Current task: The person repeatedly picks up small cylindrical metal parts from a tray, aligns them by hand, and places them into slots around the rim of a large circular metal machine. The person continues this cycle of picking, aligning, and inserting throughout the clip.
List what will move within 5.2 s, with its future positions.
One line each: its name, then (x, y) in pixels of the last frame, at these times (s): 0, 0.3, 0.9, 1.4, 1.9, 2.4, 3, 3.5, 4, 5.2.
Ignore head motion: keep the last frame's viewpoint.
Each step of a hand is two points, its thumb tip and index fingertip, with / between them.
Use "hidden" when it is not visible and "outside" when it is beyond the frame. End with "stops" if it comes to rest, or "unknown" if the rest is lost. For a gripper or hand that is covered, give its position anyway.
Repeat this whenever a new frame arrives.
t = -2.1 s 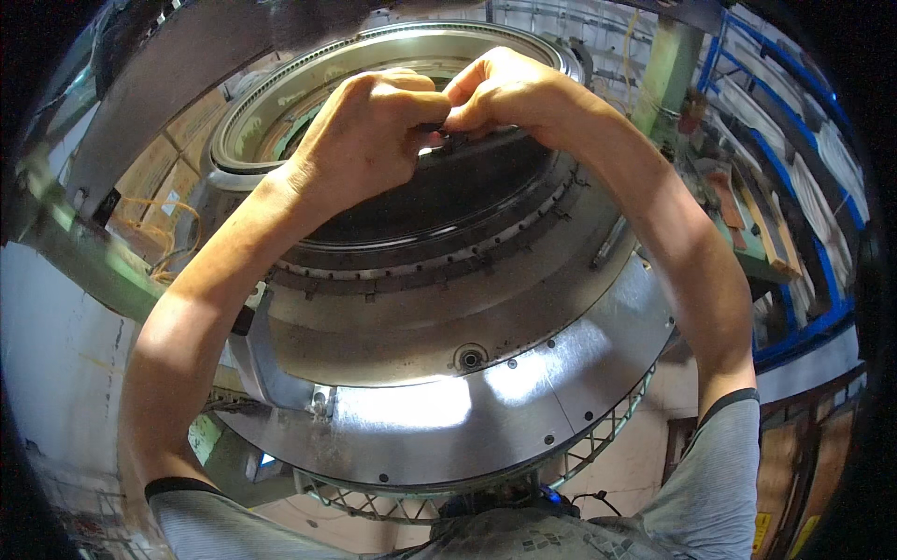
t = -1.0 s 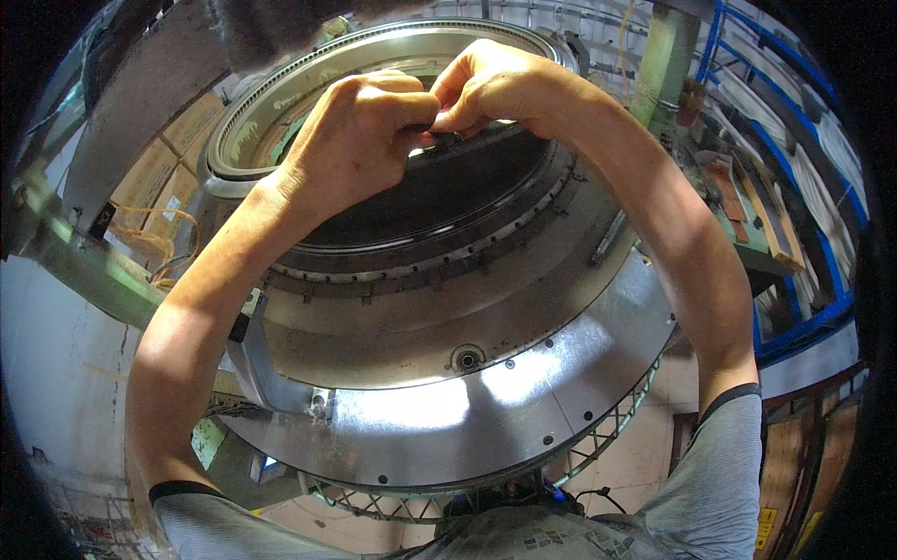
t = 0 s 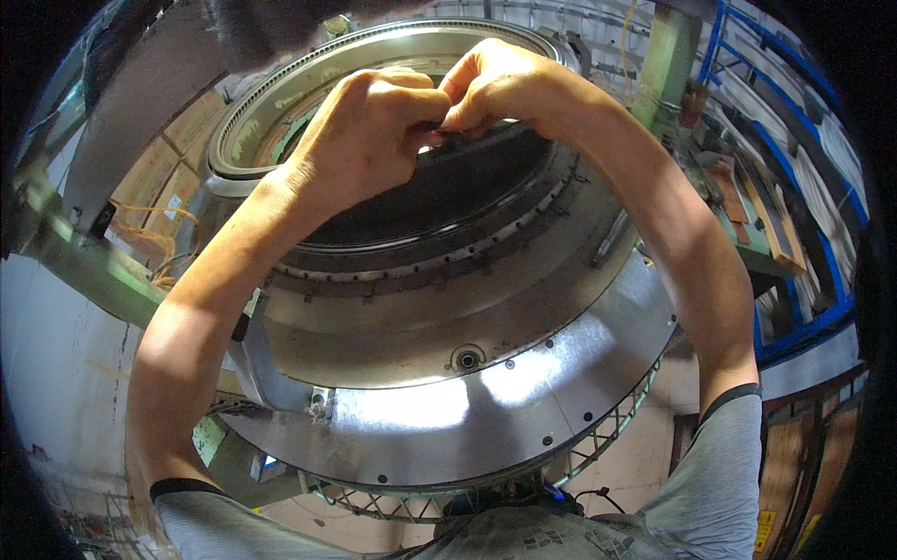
small bunch of thin metal needles: (443, 133) (453, 131) (461, 126) (465, 126) (485, 123) (469, 124) (468, 68) (472, 95) (467, 122) (466, 120)
left hand: (431, 129)/(429, 122) (439, 123)/(440, 118) (448, 123)/(454, 114) (454, 123)/(466, 115) (467, 118)/(479, 113) (468, 125)/(460, 105) (446, 91)/(451, 78) (459, 91)/(455, 87) (470, 122)/(440, 107) (474, 117)/(451, 105)
right hand: (446, 131)/(437, 121) (456, 129)/(445, 120) (465, 123)/(451, 118) (466, 123)/(454, 116) (484, 119)/(474, 113) (464, 111)/(466, 107) (471, 66)/(457, 51) (469, 79)/(462, 68) (454, 117)/(456, 114) (462, 115)/(468, 108)

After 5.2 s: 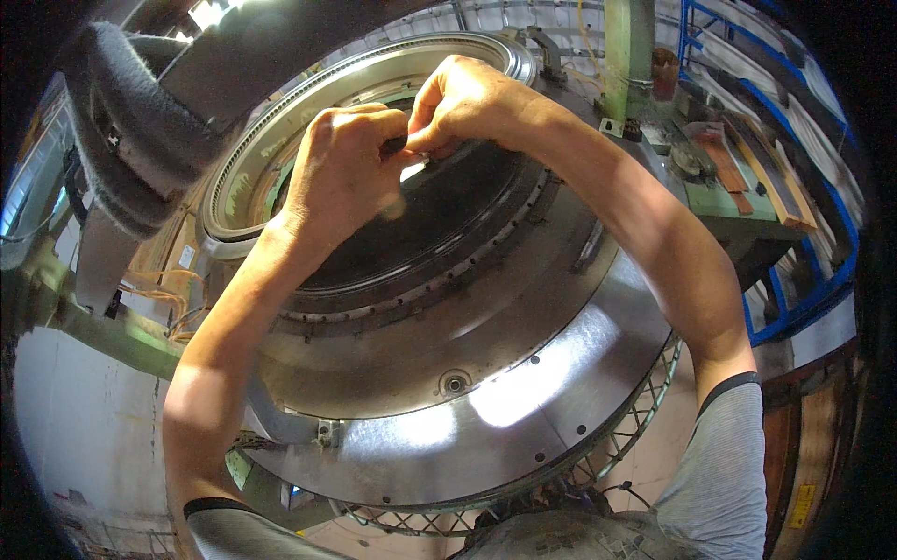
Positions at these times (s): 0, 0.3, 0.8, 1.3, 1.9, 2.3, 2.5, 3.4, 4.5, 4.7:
small bunch of thin metal needles: (413, 153) (414, 152) (414, 153) (416, 155) (418, 155) (418, 156) (418, 156) (419, 155) (405, 152) (398, 163)
left hand: (417, 149)/(392, 143) (415, 150)/(392, 145) (416, 154)/(395, 146) (419, 154)/(393, 148) (420, 153)/(394, 148) (411, 152)/(401, 144) (411, 152)/(407, 143) (416, 150)/(396, 145) (387, 145)/(379, 125) (336, 169)/(332, 156)
right hand: (411, 148)/(417, 138) (411, 149)/(416, 142) (410, 149)/(417, 143) (410, 153)/(418, 145) (414, 152)/(422, 143) (414, 150)/(422, 143) (415, 152)/(425, 142) (415, 151)/(422, 141) (419, 171)/(415, 150) (414, 192)/(413, 165)

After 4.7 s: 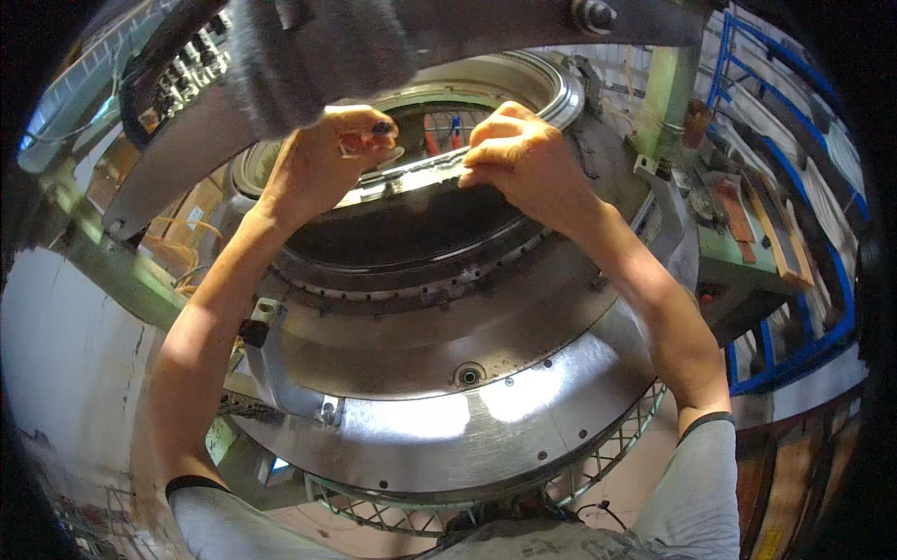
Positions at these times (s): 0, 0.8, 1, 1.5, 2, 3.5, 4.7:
small bunch of thin metal needles: (455, 157) (396, 172) (405, 170) (407, 169) (400, 172) (456, 157) hidden
left hand: (394, 150)/(392, 137) (382, 178)/(390, 152) (385, 177)/(391, 151) (393, 174)/(398, 151) (390, 177)/(400, 151) (437, 164)/(428, 150) (460, 158)/(430, 143)
right hand: (465, 187)/(469, 162) (397, 203)/(403, 188) (404, 202)/(407, 183) (412, 195)/(414, 183) (406, 195)/(410, 181) (467, 185)/(451, 149) (582, 350)/(588, 339)

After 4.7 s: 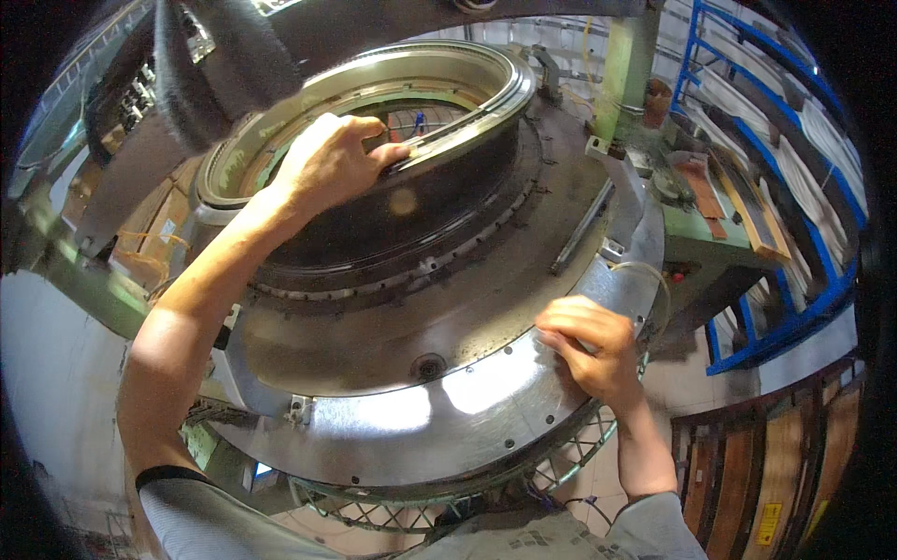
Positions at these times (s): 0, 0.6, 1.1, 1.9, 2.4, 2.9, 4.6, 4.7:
bunch of thin metal needles: hidden hidden hidden hidden hidden (747, 197) (685, 225) (679, 228)
left hand: (407, 154)/(379, 141) (332, 171)/(328, 141) (334, 159)/(325, 132) (565, 237)/(568, 198) (631, 277)/(630, 257) (644, 295)/(640, 282) (689, 230)/(689, 223) (679, 237)/(679, 228)
right hand: (541, 334)/(547, 324) (624, 403)/(624, 396) (674, 374)/(677, 367) (748, 205)/(750, 204) (750, 205)/(750, 205) (750, 205)/(751, 206) (688, 210)/(681, 210) (682, 215)/(674, 216)

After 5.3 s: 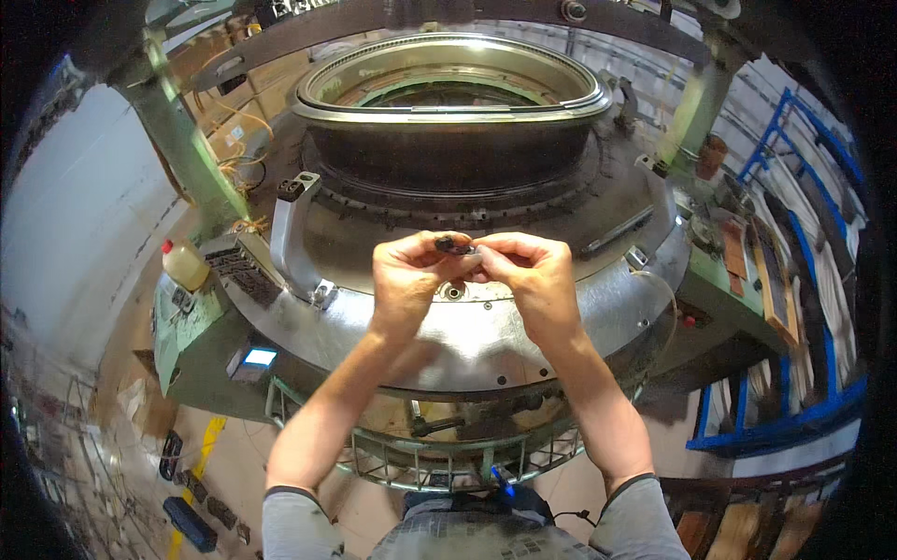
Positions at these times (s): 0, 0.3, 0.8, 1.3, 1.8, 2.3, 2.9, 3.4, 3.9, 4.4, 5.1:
bunch of thin metal needles: (471, 251) (453, 247) (454, 210) (441, 220) (443, 209) (440, 209) (446, 220) stops
left hand: (471, 255)/(470, 242) (455, 259)/(456, 240) (452, 217)/(452, 204) (432, 213)/(435, 203) (426, 207)/(428, 202) (429, 205)/(433, 200) stops
right hand: (480, 252)/(471, 243) (459, 247)/(454, 244) (461, 212)/(454, 213) (445, 222)/(447, 207) (448, 218)/(449, 198) (447, 223)/(447, 203) (454, 227)/(451, 214) (453, 217)/(453, 208) (454, 221)/(454, 216) (458, 218)/(457, 215) (460, 212)/(461, 215)

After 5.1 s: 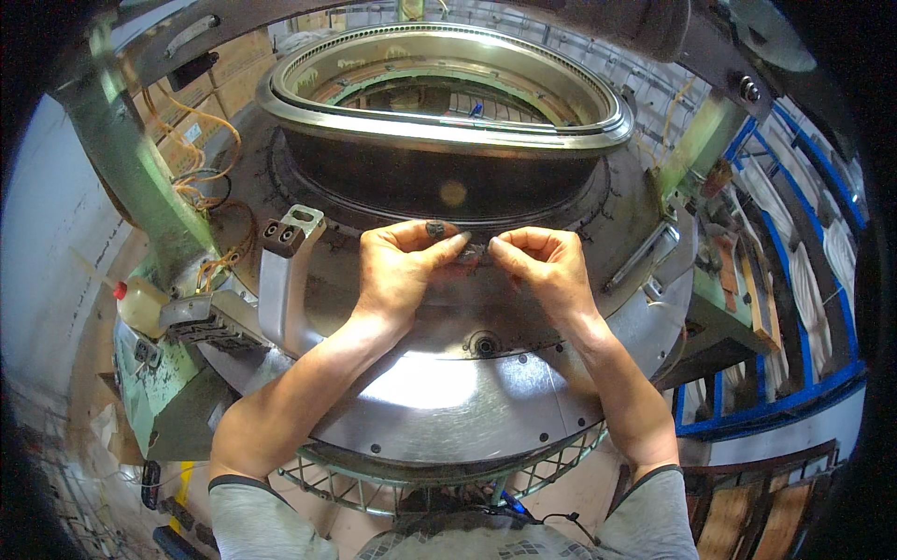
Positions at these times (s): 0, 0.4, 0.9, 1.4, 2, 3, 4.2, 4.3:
bunch of thin metal needles: (474, 252) (479, 257) (472, 255) (477, 255) (477, 247) (483, 284) (701, 350) (711, 351)
left hand: (461, 239)/(459, 236) (468, 243)/(468, 235) (461, 238)/(460, 232) (469, 243)/(472, 235) (467, 243)/(468, 237) (483, 299)/(481, 256) (705, 356)/(697, 321) (713, 359)/(709, 333)
right hand: (490, 250)/(487, 251) (496, 244)/(490, 255) (493, 162)/(503, 170) (477, 162)/(490, 177) (482, 155)/(489, 143) (495, 313)/(499, 274) (761, 309)/(761, 299) (771, 292)/(770, 283)

